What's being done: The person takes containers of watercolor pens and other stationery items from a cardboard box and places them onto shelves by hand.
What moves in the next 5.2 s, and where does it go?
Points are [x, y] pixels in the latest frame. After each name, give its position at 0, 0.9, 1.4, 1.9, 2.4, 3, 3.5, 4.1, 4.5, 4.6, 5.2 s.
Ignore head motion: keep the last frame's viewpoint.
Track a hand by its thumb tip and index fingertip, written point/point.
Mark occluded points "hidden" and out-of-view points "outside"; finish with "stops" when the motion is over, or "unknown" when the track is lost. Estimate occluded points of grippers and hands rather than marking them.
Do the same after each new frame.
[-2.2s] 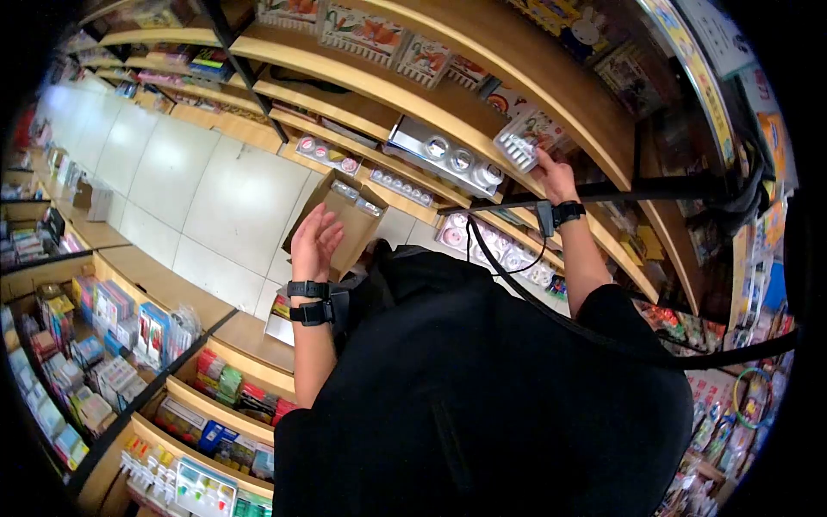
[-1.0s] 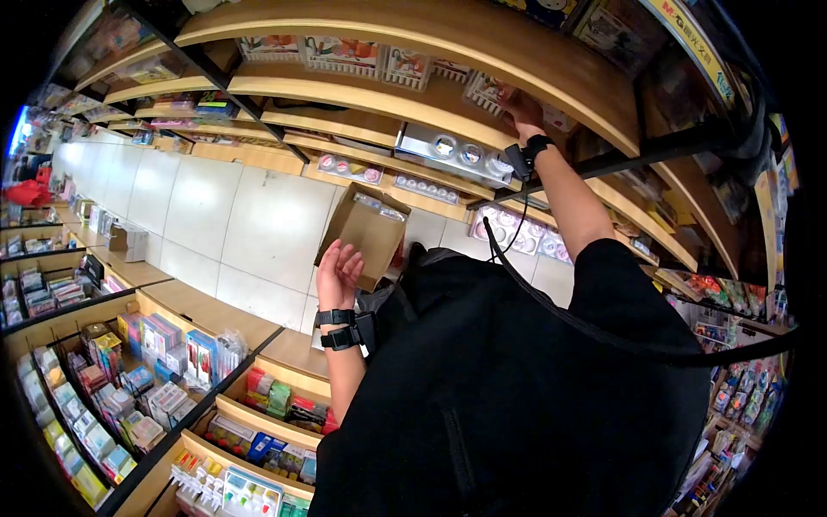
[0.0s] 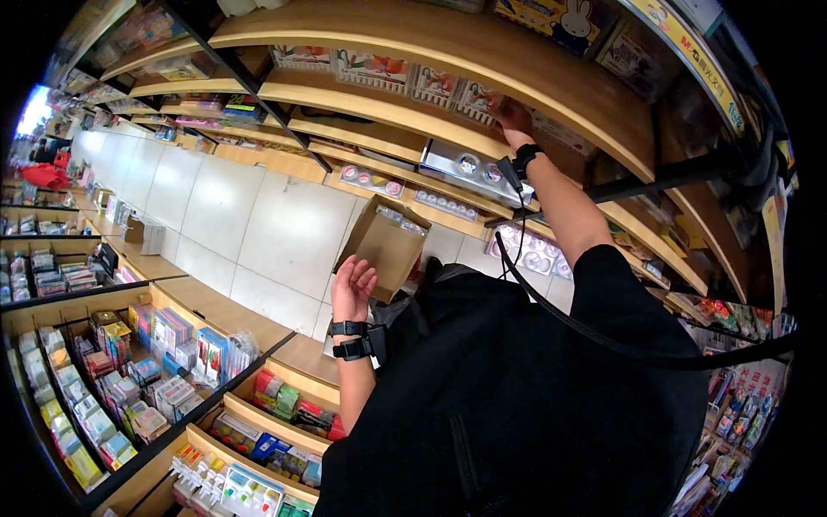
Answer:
clear case of watercolor pens: [390, 213] [390, 213] [390, 213] [388, 215] [380, 232] [375, 224] [425, 222] [465, 216] [525, 135] [519, 127] [515, 123]
left hand: [349, 261]/[354, 253] [309, 282]/[315, 279] [387, 248]/[378, 253] [387, 211]/[376, 225] [377, 234]/[370, 246] [355, 261]/[355, 258] [396, 237]/[387, 220] [426, 207]/[397, 170] [355, 242]/[337, 222] [355, 249]/[340, 230] [348, 269]/[340, 255]
right hand: [488, 105]/[490, 97] [489, 134]/[487, 134] [450, 141]/[456, 131] [455, 142]/[462, 130] [458, 140]/[463, 131] [406, 226]/[399, 221] [484, 191]/[484, 164] [491, 223]/[486, 216] [545, 137]/[544, 137] [541, 125]/[544, 121] [527, 127]/[531, 122]

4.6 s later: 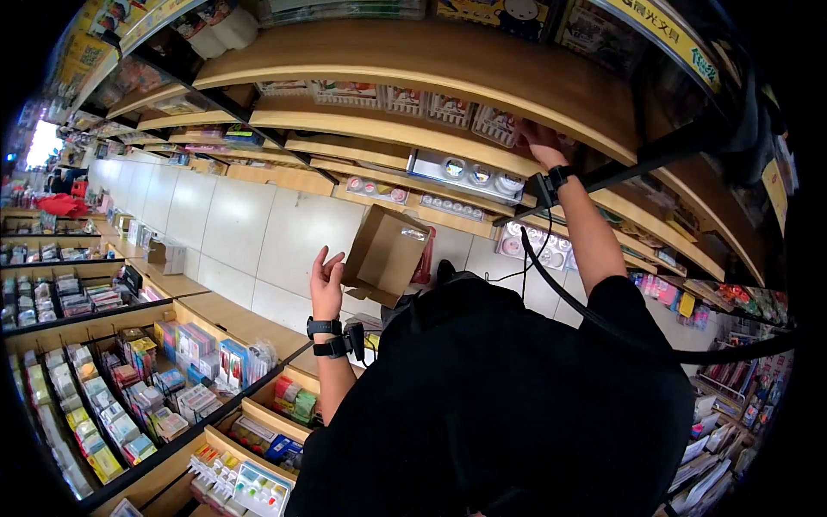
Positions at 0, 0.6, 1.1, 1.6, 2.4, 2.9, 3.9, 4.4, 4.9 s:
clear case of watercolor pens: [413, 233] [413, 233] [413, 233] [413, 233] [411, 234] [389, 263] [384, 256] [399, 275] [415, 271]
left hand: [338, 261]/[326, 244] [334, 279]/[328, 266] [334, 279]/[329, 267] [376, 262]/[376, 265] [420, 231]/[415, 242] [388, 267]/[377, 274] [344, 294]/[345, 289] [360, 283]/[370, 280] [372, 273]/[386, 268]
right hand: [518, 119]/[523, 114] [507, 123]/[512, 116] [505, 126]/[510, 119] [506, 154]/[513, 149] [513, 152]/[528, 144] [506, 154]/[524, 150] [435, 185]/[421, 207] [439, 258]/[415, 247] [452, 261]/[440, 250]

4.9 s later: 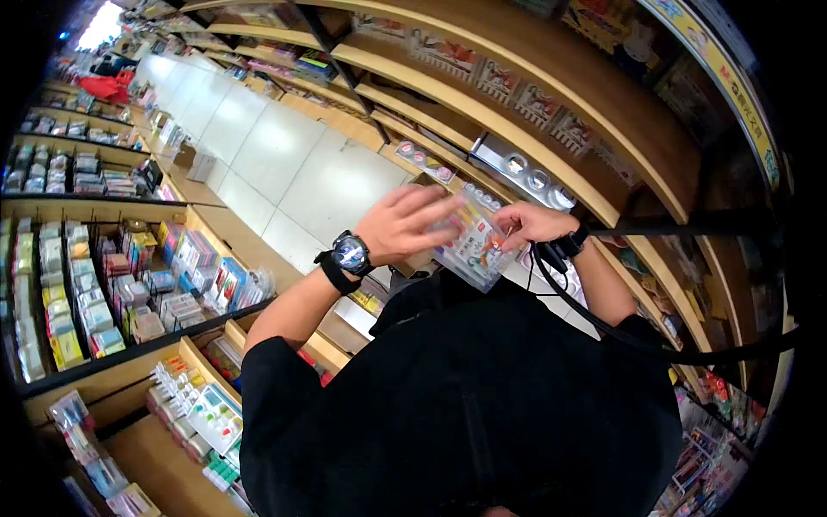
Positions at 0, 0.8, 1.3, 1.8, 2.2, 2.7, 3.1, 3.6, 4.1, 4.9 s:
clear case of watercolor pens: [473, 242] [603, 164] stops
open brown cardboard box: [416, 258] [416, 258] [416, 258] [416, 258] [416, 258] [416, 258] [416, 258] [364, 199] [382, 204] [335, 191]
left hand: [433, 229]/[452, 228] [356, 289]/[352, 279] [359, 302]/[355, 295] [358, 300]/[356, 293] [364, 314]/[362, 307] [371, 289]/[380, 307] [386, 265]/[388, 275] [400, 257]/[395, 265] [407, 266]/[407, 270] [368, 282]/[370, 289]
right hand: [503, 246]/[493, 233] [614, 175]/[619, 169] [613, 169]/[622, 164] [611, 169]/[618, 165] [618, 178]/[616, 179] [548, 253]/[551, 255] [569, 312]/[578, 311] [541, 325]/[551, 315] [546, 294]/[554, 285] [499, 206]/[502, 203]

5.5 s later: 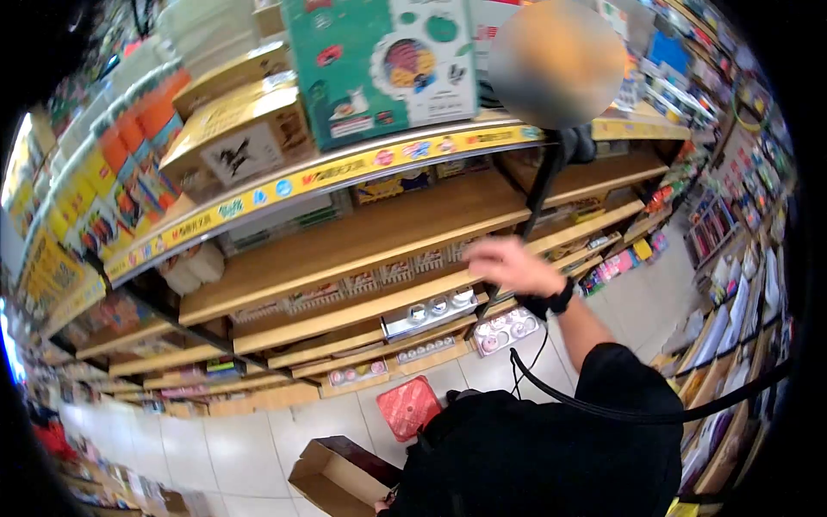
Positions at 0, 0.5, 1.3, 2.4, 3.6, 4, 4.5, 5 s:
open brown cardboard box: [344, 478] [335, 464] [364, 486] [339, 501] [312, 510] [314, 499] [340, 458] [356, 448]
grey cloth with yellow trim: [574, 142] [503, 93] [493, 288] [364, 313] [242, 356] [314, 341] [486, 287] [512, 248]
left hand: [379, 474]/[390, 474] [370, 469]/[381, 469] [389, 497]/[400, 493] outside/[389, 511] outside outside [366, 490]/[375, 490] [380, 481]/[386, 479]
right hand: [478, 262]/[472, 254] [526, 102]/[507, 76] [518, 274]/[505, 262] [382, 314]/[366, 313] [252, 352]/[245, 352] [331, 335]/[324, 334] [504, 280]/[497, 275] [534, 254]/[528, 237]

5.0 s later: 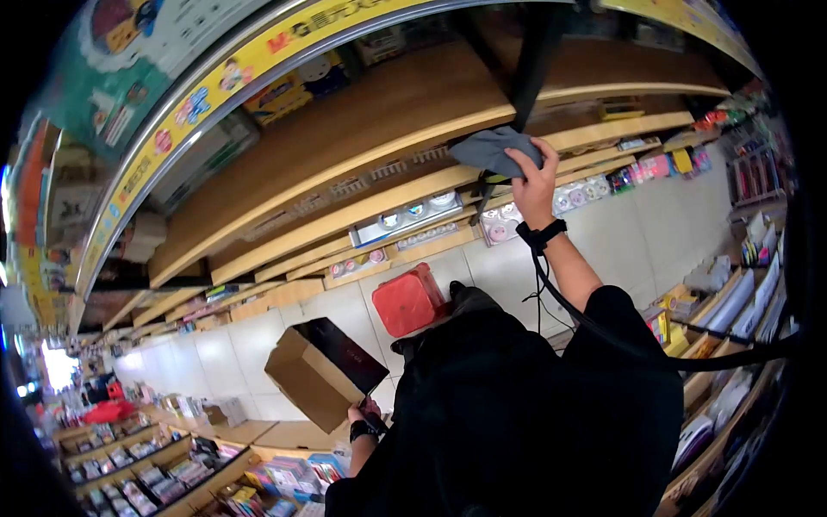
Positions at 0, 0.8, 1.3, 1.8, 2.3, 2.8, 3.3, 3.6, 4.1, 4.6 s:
open brown cardboard box: [324, 372] [326, 360] [325, 358] [343, 349] [400, 321] [395, 314] [385, 316] stops
grey cloth with yellow trim: [496, 153] [453, 183] [353, 270] [429, 294] stops
left hand: [356, 396]/[363, 394] [365, 394]/[375, 394] [363, 396]/[368, 396] [379, 388]/[383, 390] [404, 359]/[407, 364] [390, 348]/[390, 350] [329, 370]/[325, 367] [184, 516]/[171, 515] unknown
right hand: [523, 171]/[512, 149] [444, 226]/[426, 219] [331, 307]/[325, 312] [351, 294]/[338, 284] [509, 292]/[511, 287] [513, 326]/[512, 319] [473, 291]/[480, 291] [487, 261]/[487, 253] [488, 256]/[487, 255] [513, 261]/[516, 262]

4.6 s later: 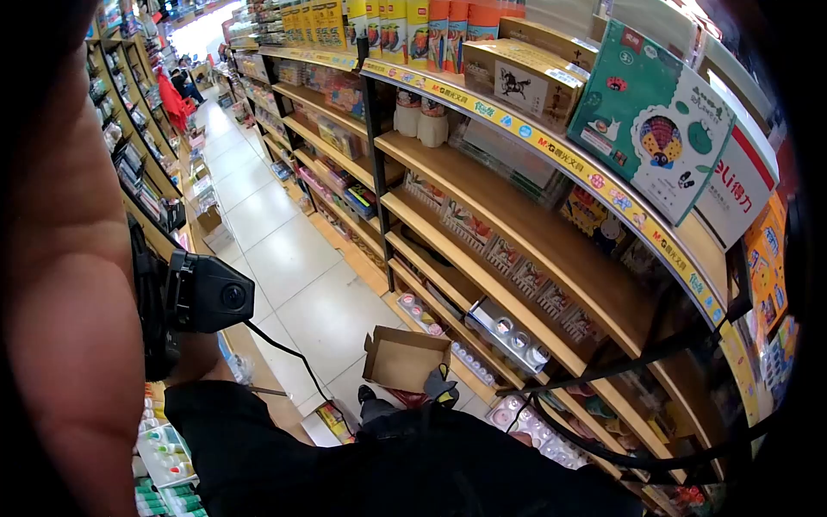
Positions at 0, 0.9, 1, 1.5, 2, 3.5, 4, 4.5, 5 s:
left hand: [92, 346]/[64, 97] [345, 347]/[337, 336] [351, 384]/[343, 368] [358, 415]/[357, 416] [359, 405]/[365, 404] [359, 416]/[359, 412] [361, 407]/[363, 408] [356, 405]/[361, 405] [337, 391]/[341, 387]

